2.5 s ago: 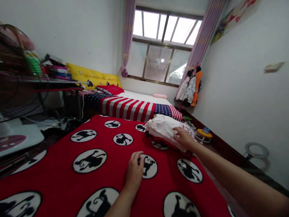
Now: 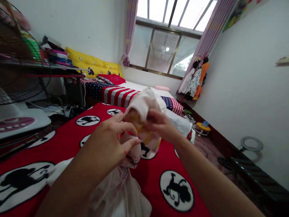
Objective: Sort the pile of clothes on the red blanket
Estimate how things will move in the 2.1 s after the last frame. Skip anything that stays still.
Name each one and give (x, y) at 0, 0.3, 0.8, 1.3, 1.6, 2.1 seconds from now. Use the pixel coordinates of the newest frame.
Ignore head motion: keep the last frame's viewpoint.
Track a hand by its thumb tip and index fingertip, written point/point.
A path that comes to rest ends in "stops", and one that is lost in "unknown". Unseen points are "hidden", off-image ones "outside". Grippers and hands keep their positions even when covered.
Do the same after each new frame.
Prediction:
white shirt with pink print: (118, 187) (122, 193) (113, 166) (116, 151) (112, 146) (112, 146)
cream shirt with yellow print: (146, 112) (142, 146) (112, 107) (89, 122) (86, 128) (86, 128)
light gray shirt: (179, 124) (179, 124) (179, 124) (179, 124) (179, 124) (168, 119)
left hand: (138, 140)/(136, 141) (140, 149)/(138, 151) (100, 77)/(95, 77) (102, 139)/(101, 138) (146, 132)/(146, 131) (142, 136)/(144, 135)
right hand: (146, 126)/(145, 126) (142, 136)/(144, 137) (159, 143)/(158, 142) (156, 143)/(155, 143) (152, 145)/(153, 145) (174, 123)/(174, 122)

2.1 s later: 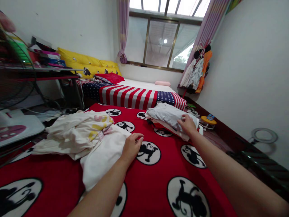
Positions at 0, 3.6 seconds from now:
light gray shirt: (172, 116) (120, 171)
left hand: (143, 138)/(145, 137) (120, 118)/(123, 107)
right hand: (179, 121)/(178, 119) (175, 128)/(179, 128)

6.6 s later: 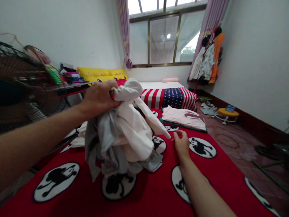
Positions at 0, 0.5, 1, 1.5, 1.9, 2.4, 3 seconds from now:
light gray shirt: (104, 142) (78, 129) (86, 139) stops
orange, navy and tan garment: (142, 115) (106, 104) (108, 110) stops
white shirt with blue lettering: (135, 124) (124, 113) (126, 118) stops
pale pink shirt: (183, 118) (183, 118) (183, 118) (183, 118) (175, 117) (153, 127) (153, 135)
left hand: (121, 102)/(119, 94) (118, 113)/(115, 107) (120, 128)/(118, 124) (159, 137)/(159, 134) (155, 138)/(157, 137) (163, 144)/(159, 133) (162, 141)/(161, 135)
right hand: (175, 132)/(176, 131) (174, 132)/(176, 131) (173, 133)/(173, 133) (172, 133)/(172, 133) (181, 123)/(181, 122) (162, 146)/(164, 145) (171, 117)/(173, 120)

